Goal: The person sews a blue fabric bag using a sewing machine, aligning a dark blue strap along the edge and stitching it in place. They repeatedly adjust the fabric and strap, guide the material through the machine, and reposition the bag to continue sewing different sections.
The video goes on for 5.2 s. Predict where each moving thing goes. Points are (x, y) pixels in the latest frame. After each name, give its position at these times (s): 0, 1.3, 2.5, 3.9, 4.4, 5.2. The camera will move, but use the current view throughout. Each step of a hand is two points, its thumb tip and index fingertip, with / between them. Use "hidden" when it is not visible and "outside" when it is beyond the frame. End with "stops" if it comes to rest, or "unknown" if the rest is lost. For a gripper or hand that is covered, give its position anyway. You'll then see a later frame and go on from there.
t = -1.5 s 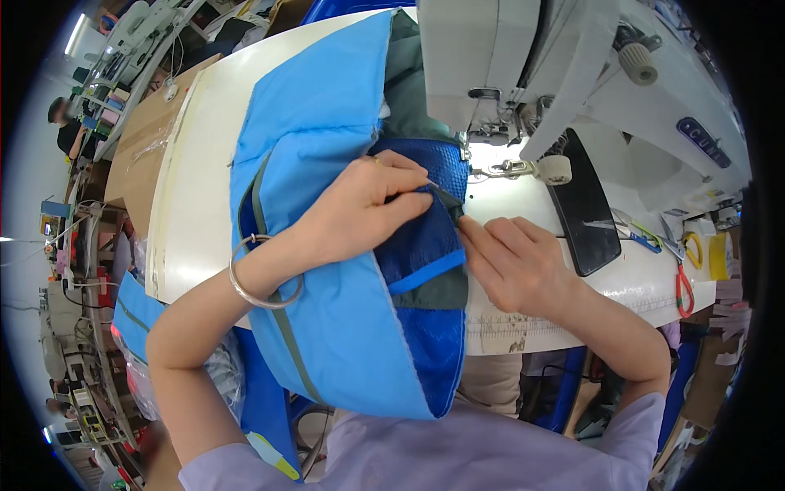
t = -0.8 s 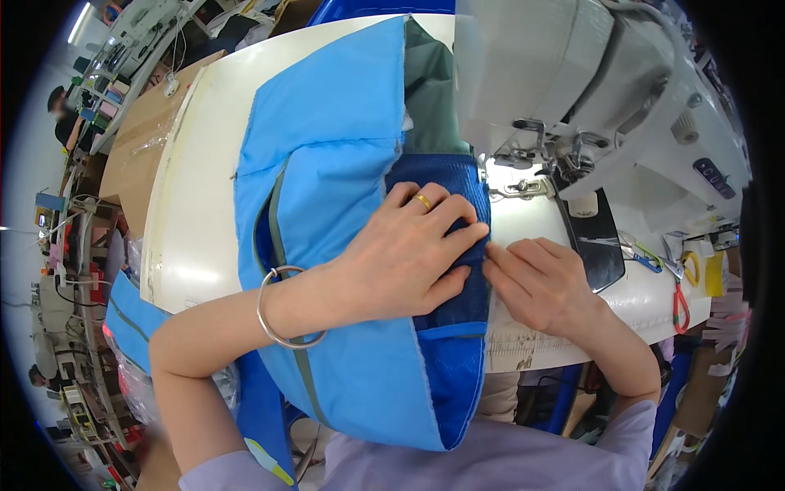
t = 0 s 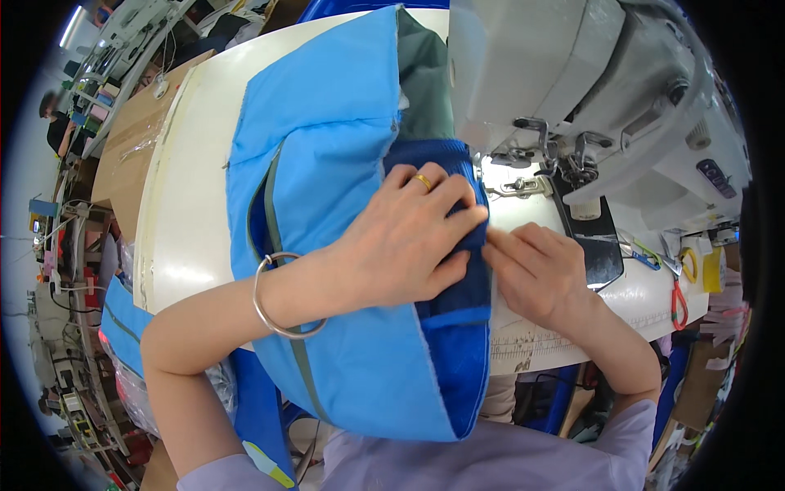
light blue zippered fabric bag: (347, 218) (347, 215) (347, 208) (358, 194) (347, 185) (348, 163)
left hand: (450, 254)/(478, 215) (435, 230)/(470, 193) (433, 278)/(464, 252) (426, 223)/(461, 204) (425, 210)/(457, 208) (433, 176)/(460, 176)
right hand: (499, 267)/(490, 244) (487, 281)/(479, 251) (475, 357)/(471, 331) (470, 312)/(465, 290) (476, 314)/(473, 292) (482, 270)/(484, 254)

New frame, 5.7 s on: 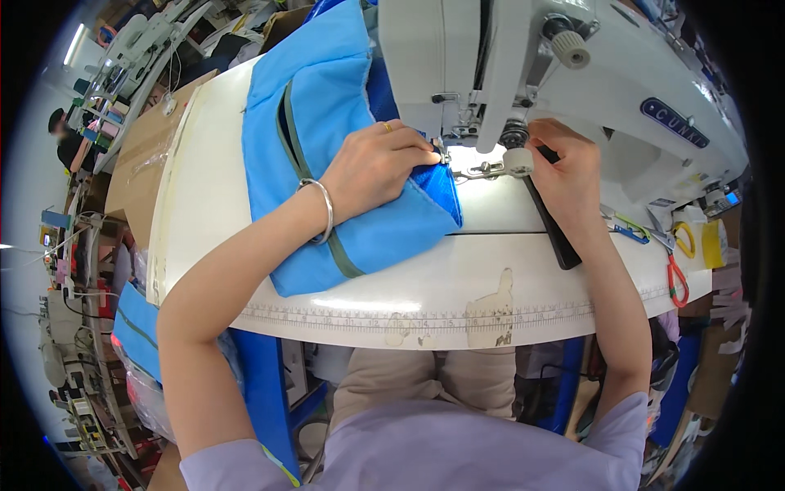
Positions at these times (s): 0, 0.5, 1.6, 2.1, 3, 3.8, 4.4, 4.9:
light blue zippered fabric bag: (331, 153) (337, 153) (298, 176) (262, 263) (320, 226) (286, 226) (209, 184) (46, 263)
left hand: (411, 163)/(437, 160) (412, 169)/(435, 170) (365, 176)/(371, 158) (313, 308)/(317, 288) (382, 275)/(381, 268) (343, 344)/(352, 309) (231, 233)/(231, 232) unknown
right hand: (512, 140)/(516, 129) (513, 137)/(516, 133) (528, 178)/(529, 186) (359, 349)/(361, 303) (394, 336)/(416, 339) (392, 278)/(393, 283) (383, 178)/(372, 187) (365, 197)/(354, 197)

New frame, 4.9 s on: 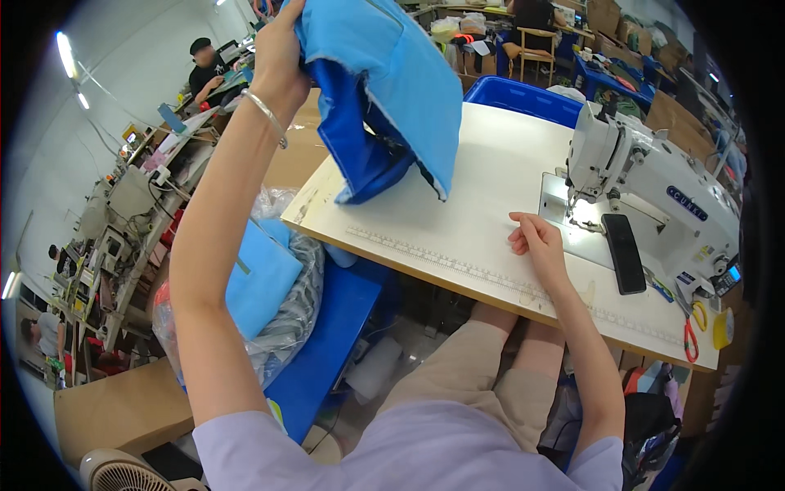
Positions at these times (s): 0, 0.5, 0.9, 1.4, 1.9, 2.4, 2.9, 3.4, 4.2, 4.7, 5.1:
light blue zippered fabric bag: (386, 92) (422, 109) (417, 185) (384, 157) (426, 178) (532, 108) hidden hidden hidden hidden hidden
light blue zippered fabric bag: (255, 276) (255, 276) (255, 276) (255, 276) (255, 276) (255, 276) (255, 276) (240, 266) (150, 319) (388, 209) (468, 194)
left hand: outside outside (449, 253)/(457, 201) (264, 161)/(276, 161) (415, 219)/(401, 197) (352, 129)/(352, 113) (260, 240)/(246, 239) (266, 254)/(259, 257) (91, 166)/(101, 133) outside (516, 231)/(527, 229)
right hand: (522, 218)/(509, 218) (508, 234)/(501, 227) (499, 250)/(496, 239) (491, 266)/(492, 257) (492, 282)/(492, 267) (504, 275)/(502, 262) (510, 267)/(507, 257) (508, 265)/(505, 257) (503, 261)/(501, 256) (516, 288)/(513, 279) (535, 302)/(535, 285)

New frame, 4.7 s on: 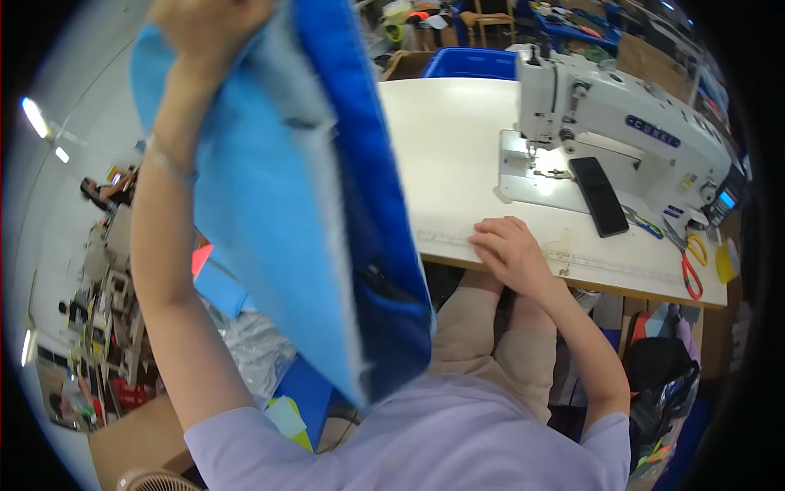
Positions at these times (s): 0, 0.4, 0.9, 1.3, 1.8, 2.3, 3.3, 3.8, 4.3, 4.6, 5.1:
light blue zippered fabric bag: (307, 196) (414, 162) (415, 155) (401, 163) (392, 173) (403, 167) (432, 198) (469, 152) (478, 143) (480, 146) (460, 184)
left hand: outside (473, 192)/(484, 188) (427, 183)/(440, 184) (450, 192)/(463, 183) (401, 171)/(413, 158) (411, 184)/(424, 187) (474, 210)/(482, 176) (513, 172)/(508, 157) (515, 159)/(516, 148) (498, 151)/(479, 147) (477, 265)/(483, 258)
right hand: (486, 248)/(481, 239) (509, 259)/(504, 242) (483, 247)/(479, 224) (426, 260)/(422, 249) (416, 263)/(410, 244) (422, 274)/(418, 255) (497, 257)/(495, 235) (511, 249)/(512, 219) (518, 233)/(523, 204) (514, 250)/(511, 222) (463, 331)/(457, 317)

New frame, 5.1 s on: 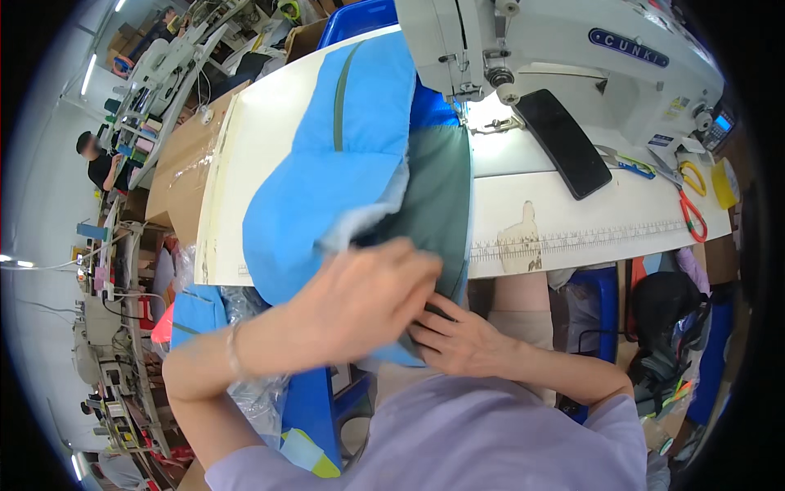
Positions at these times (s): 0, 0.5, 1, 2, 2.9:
light blue zippered fabric bag: (362, 196) (362, 205) (353, 220) (352, 192) (366, 186)
left hand: (415, 294)/(422, 279) (375, 315)/(406, 271) (349, 314)/(375, 261) (415, 130)/(427, 114) (444, 189)/(450, 146)
right hand: (429, 351)/(417, 338) (447, 336)/(432, 322) (439, 335)/(427, 312) (436, 246)/(451, 210) (481, 276)/(488, 234)

